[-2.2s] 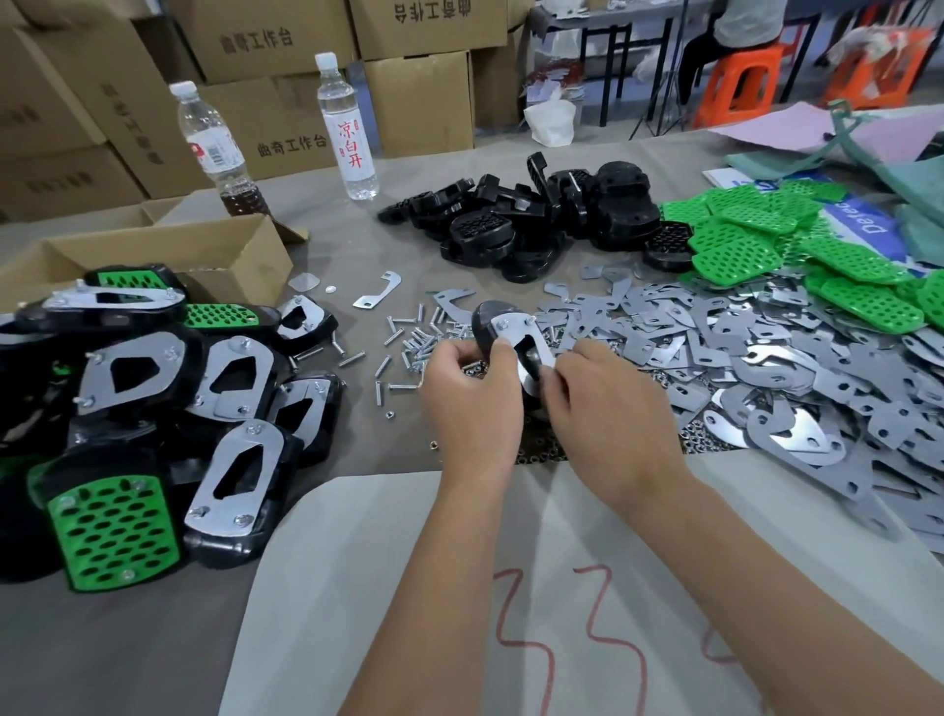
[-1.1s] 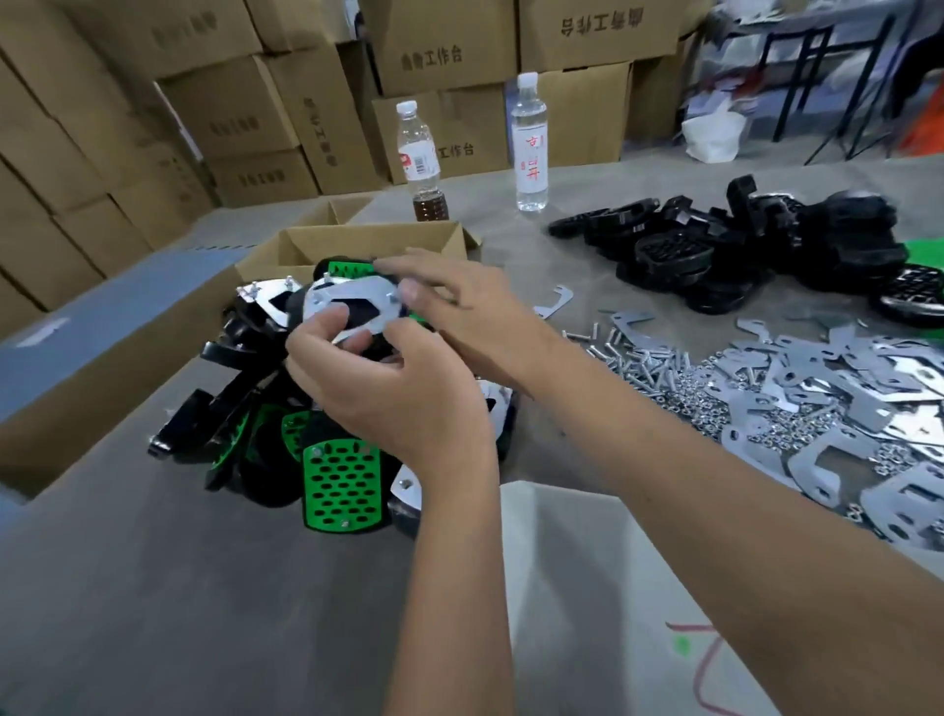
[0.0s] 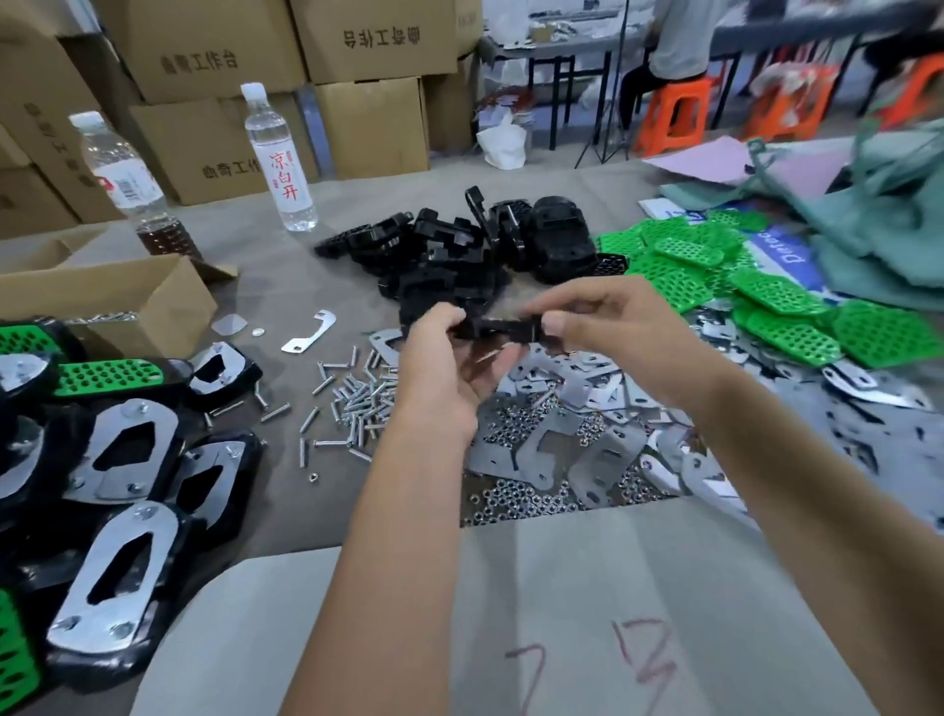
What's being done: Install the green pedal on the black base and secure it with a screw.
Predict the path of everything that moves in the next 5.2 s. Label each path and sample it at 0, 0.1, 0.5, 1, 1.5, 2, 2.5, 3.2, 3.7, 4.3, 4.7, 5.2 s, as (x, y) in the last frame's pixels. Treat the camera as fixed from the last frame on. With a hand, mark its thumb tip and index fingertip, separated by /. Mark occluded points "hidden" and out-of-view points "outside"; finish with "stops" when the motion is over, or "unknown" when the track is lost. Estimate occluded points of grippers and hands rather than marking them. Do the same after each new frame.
black pedal base: (499, 329) (541, 345) (553, 378) (477, 406) (487, 408) (494, 411) (515, 410) (492, 407) (500, 397) (504, 390) (503, 390) (515, 386)
green perforated pedal plate: (673, 282) (672, 282) (668, 282) (479, 403) (488, 407) (497, 411) (525, 414) (502, 411) (513, 401) (517, 397) (514, 399) (524, 403)
left hand: (469, 318)/(477, 329) (513, 356)/(512, 344) (519, 364)/(521, 364) (423, 408)/(437, 393) (419, 400)/(445, 386) (458, 397)/(454, 388) (503, 419)/(480, 388) (496, 413)/(479, 394) (494, 392)/(494, 387) (476, 393)/(485, 388) (487, 410)/(486, 393) (491, 387)/(491, 400)
right hand: (536, 323)/(523, 315) (607, 300)/(607, 292) (700, 259)/(707, 312) (522, 397)/(507, 370) (509, 411)/(516, 390) (513, 412)/(530, 398) (516, 401)/(540, 381) (533, 386)/(512, 389) (547, 380)/(522, 373) (548, 391)/(527, 357) (538, 409)/(527, 364) (533, 392)/(520, 387)

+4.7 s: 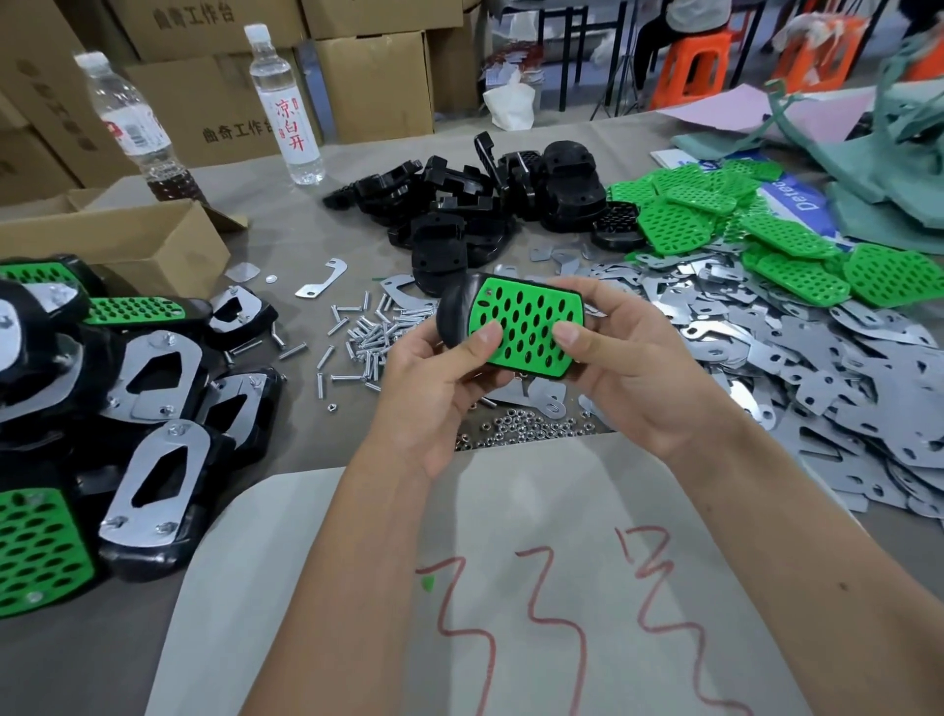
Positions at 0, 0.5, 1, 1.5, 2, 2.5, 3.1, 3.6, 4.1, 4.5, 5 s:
black pedal base: (513, 323) (525, 322) (528, 313) (541, 325) (542, 326) (495, 338) (500, 345) (511, 354) (500, 377) (496, 376) (518, 379)
green perforated pedal plate: (525, 326) (534, 334) (532, 326) (541, 343) (539, 343) (494, 354) (494, 358) (496, 361) (488, 382) (489, 376) (515, 380)
left hand: (499, 336)/(497, 324) (502, 320)/(502, 333) (498, 310)/(505, 323) (515, 326)/(521, 330) (524, 334)/(525, 330) (466, 308)/(491, 327) (481, 299)/(463, 358) (418, 278)/(456, 359) (417, 277)/(414, 368) (411, 279)/(426, 379) (530, 315)/(512, 360)
right hand: (548, 334)/(538, 296) (544, 323)/(530, 321) (536, 332)/(519, 324) (553, 318)/(550, 307) (553, 322)/(543, 308) (504, 341)/(505, 322) (499, 362)/(490, 317) (515, 337)/(499, 337) (500, 349)/(495, 349) (507, 327)/(513, 358) (552, 295)/(532, 337)

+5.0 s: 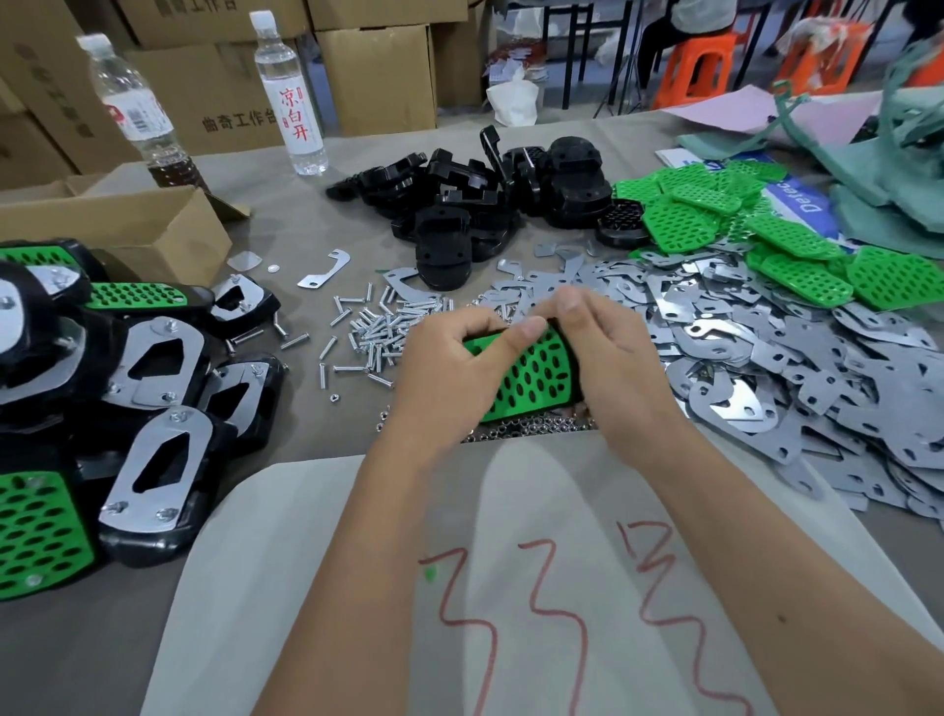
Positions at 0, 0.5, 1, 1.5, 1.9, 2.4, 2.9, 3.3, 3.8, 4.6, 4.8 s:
black pedal base: (522, 372) (344, 313) (439, 359) (470, 350) (453, 315) (391, 342) (443, 368) (450, 364) (470, 353) (534, 332) (532, 343)
green perforated pedal plate: (519, 373) (346, 325) (436, 367) (470, 359) (453, 328) (390, 351) (433, 369) (440, 363) (466, 353) (521, 334) (518, 348)
silver screw: hidden hidden (480, 341) (492, 327) (482, 295) (416, 319) (470, 390) (478, 385) (501, 376) hidden hidden
silver screw: hidden hidden hidden hidden hidden hidden (493, 316) (479, 336) (493, 317) hidden hidden
left hand: (536, 308)/(516, 353) (326, 303)/(300, 304) (443, 346)/(431, 320) (474, 330)/(458, 305) (444, 306)/(428, 283) (387, 316)/(369, 315) (442, 347)/(446, 329) (449, 343)/(454, 329) (476, 324)/(478, 313) (330, 375)/(351, 345) (332, 369)/(352, 357)
right hand: (558, 289)/(537, 331) (414, 377)/(426, 361) (492, 329)/(488, 326) (499, 328)/(514, 346) (502, 292)/(512, 337) (468, 382)/(465, 379) (509, 321)/(491, 309) (484, 340)/(486, 338) (492, 316)/(515, 333) (550, 269)/(552, 316) (535, 279)/(546, 322)

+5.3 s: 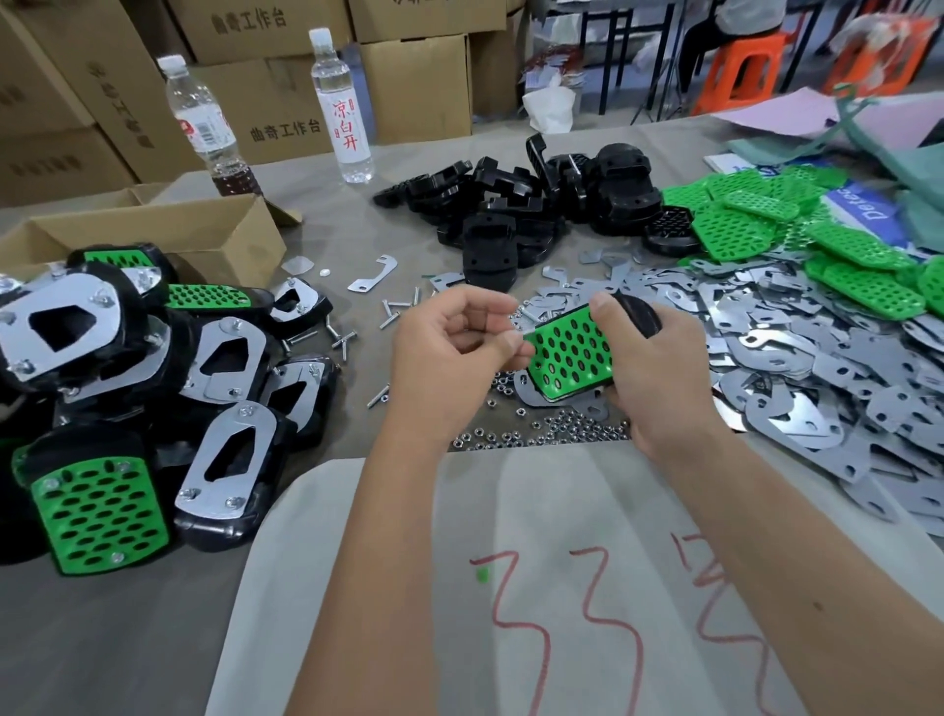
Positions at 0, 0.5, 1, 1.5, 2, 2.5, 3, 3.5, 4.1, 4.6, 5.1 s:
black pedal base: (587, 345) (580, 344) (591, 336) (591, 330) (614, 325) (584, 334) (615, 361) (725, 375) (681, 354) (527, 354) (524, 346)
green perforated pedal plate: (572, 353) (566, 350) (574, 341) (576, 333) (602, 330) hidden hidden hidden hidden hidden hidden
silver screw: hidden hidden hidden hidden hidden (620, 316) (631, 319) (745, 328) (698, 314) (545, 322) (543, 320)
silver screw: hidden hidden hidden hidden hidden (580, 322) (581, 333) (687, 343) (645, 331) (497, 330) (502, 331)
silver screw: (524, 334) (522, 362) (537, 352) (537, 344) (568, 373) (601, 404) (630, 403) (745, 419) (693, 401) (534, 408) hidden
hook-shaped metal plate: hidden hidden hidden hidden hidden hidden hidden hidden outside (595, 341) (584, 348)
left hand: (505, 342)/(511, 318) (498, 361)/(506, 341) (561, 346)/(520, 314) (555, 341)/(537, 331) (589, 384)/(602, 288) (596, 337)/(605, 304) (625, 352)/(649, 331) (750, 370)/(760, 350) (698, 353)/(688, 316) (540, 352)/(524, 338) (536, 347)/(507, 344)
right hand: (587, 287)/(599, 340) (590, 292)/(583, 303) (605, 280)/(592, 302) (610, 277)/(592, 295) (625, 279)/(609, 311) (728, 340)/(761, 372) (791, 393)/(798, 413) (913, 466)/outside outside (603, 330)/(594, 294) (583, 333)/(592, 315)

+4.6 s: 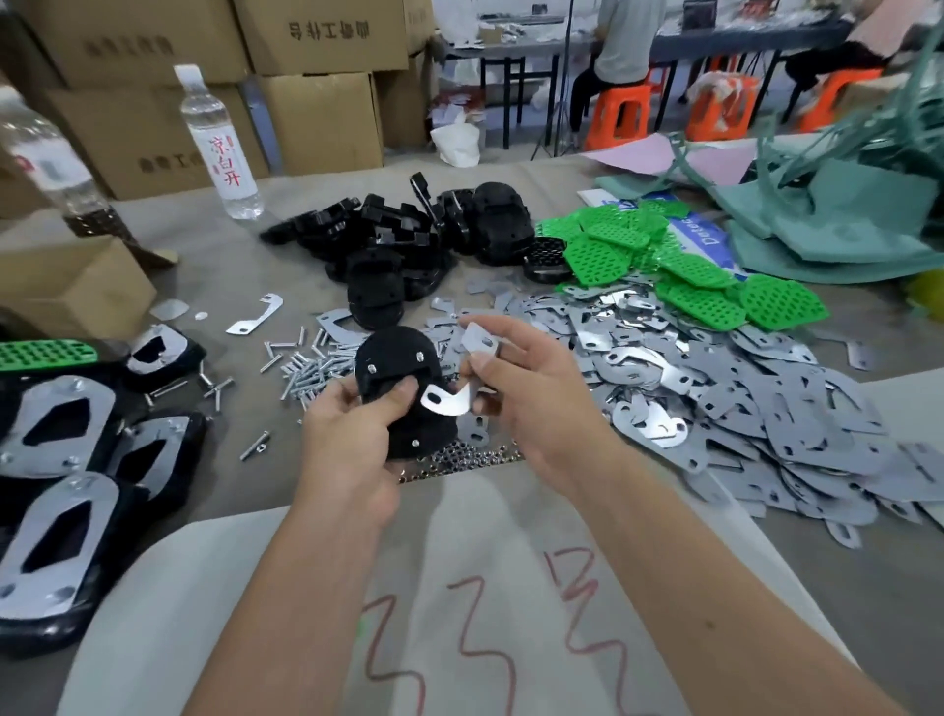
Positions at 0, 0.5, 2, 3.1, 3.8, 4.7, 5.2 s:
black pedal base: (404, 390) (400, 383) (511, 376) (421, 384) (439, 382) (467, 376) (460, 365)
silver screw: (419, 357) (416, 356) (533, 351) hidden hidden hidden (483, 338)
silver screw: (372, 369) (377, 369) (491, 354) (414, 368) (420, 354) (453, 346) (444, 339)
silver screw: (415, 443) hidden (528, 434) hidden hidden hidden hidden
hook-shaped metal plate: (466, 372) (455, 381) (600, 326) (453, 383) (461, 380) (488, 367) (480, 367)
left hand: (417, 387)/(400, 374) (413, 383)/(381, 383) (520, 379)/(495, 371) (438, 380)/(402, 385) (448, 377)/(431, 369) (472, 380)/(465, 370) (455, 349)/(453, 354)
right hand: (473, 362)/(462, 328) (453, 366)/(460, 348) (631, 282)/(620, 324) (438, 369)/(469, 375) (458, 344)/(491, 401) (494, 334)/(513, 395) (461, 358)/(454, 358)

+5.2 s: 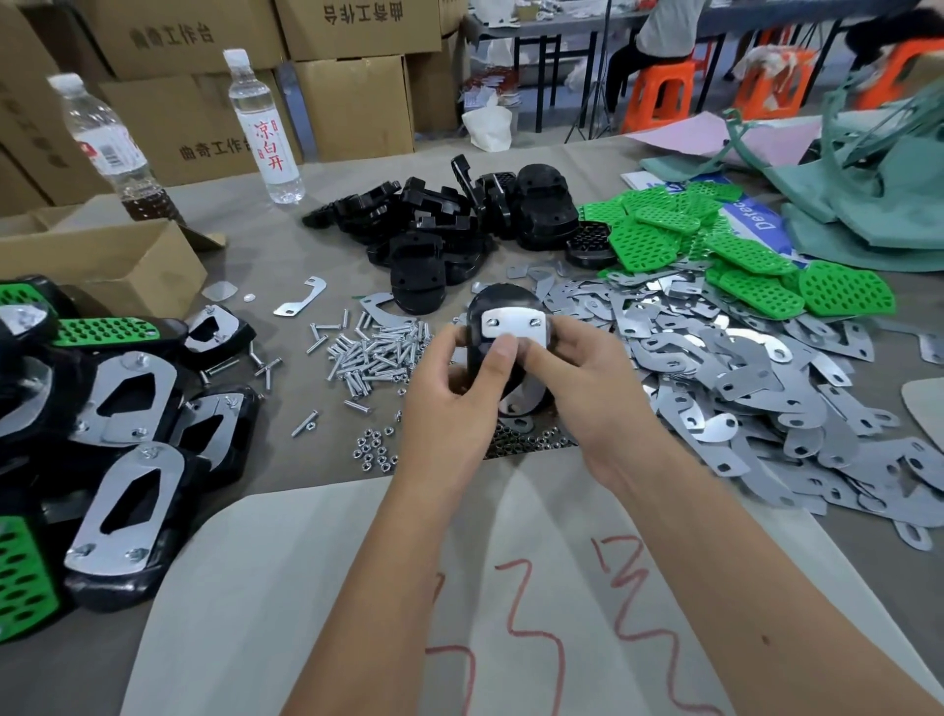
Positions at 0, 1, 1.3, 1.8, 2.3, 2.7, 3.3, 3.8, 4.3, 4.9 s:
black pedal base: (510, 348) (468, 353) (470, 356) (487, 343) (706, 310) (706, 309) (522, 366) (510, 371) (510, 364) (418, 354)
silver screw: (534, 322) (484, 318) (478, 316) (496, 302) (511, 314) (523, 324) (540, 337) (525, 340) (530, 329) (425, 316)
silver screw: (494, 322) (441, 336) (436, 337) (452, 320) (709, 273) (708, 272) (497, 342) (477, 347) (486, 335) (388, 326)
silver screw: hidden (487, 408) (490, 405) (504, 393) (696, 345) (695, 348) (528, 420) (531, 412) (517, 420) (441, 388)
hook-shaped metal plate: (531, 351) (493, 353) (493, 354) (511, 339) (731, 310) (728, 312) (544, 374) (530, 375) (534, 371) (443, 349)
hook-shaped metal plate: hidden hidden hidden hidden (651, 404) (681, 414) (502, 380) (492, 383) (487, 378) (403, 362)
left hand: (507, 332)/(503, 337) (466, 336)/(454, 346) (464, 336)/(460, 347) (477, 327)/(472, 343) (627, 417)/(677, 402) (668, 411)/(652, 403) (492, 366)/(491, 384) (489, 360)/(470, 385) (489, 355)/(475, 354) (408, 337)/(392, 352)
right hand: (510, 341)/(503, 342) (483, 392)/(471, 374) (483, 383)/(474, 371) (504, 368)/(500, 363) (729, 280)/(711, 290) (724, 283)/(711, 289) (533, 353)/(525, 338) (519, 351)/(514, 347) (522, 341)/(512, 334) (497, 443)/(503, 440)

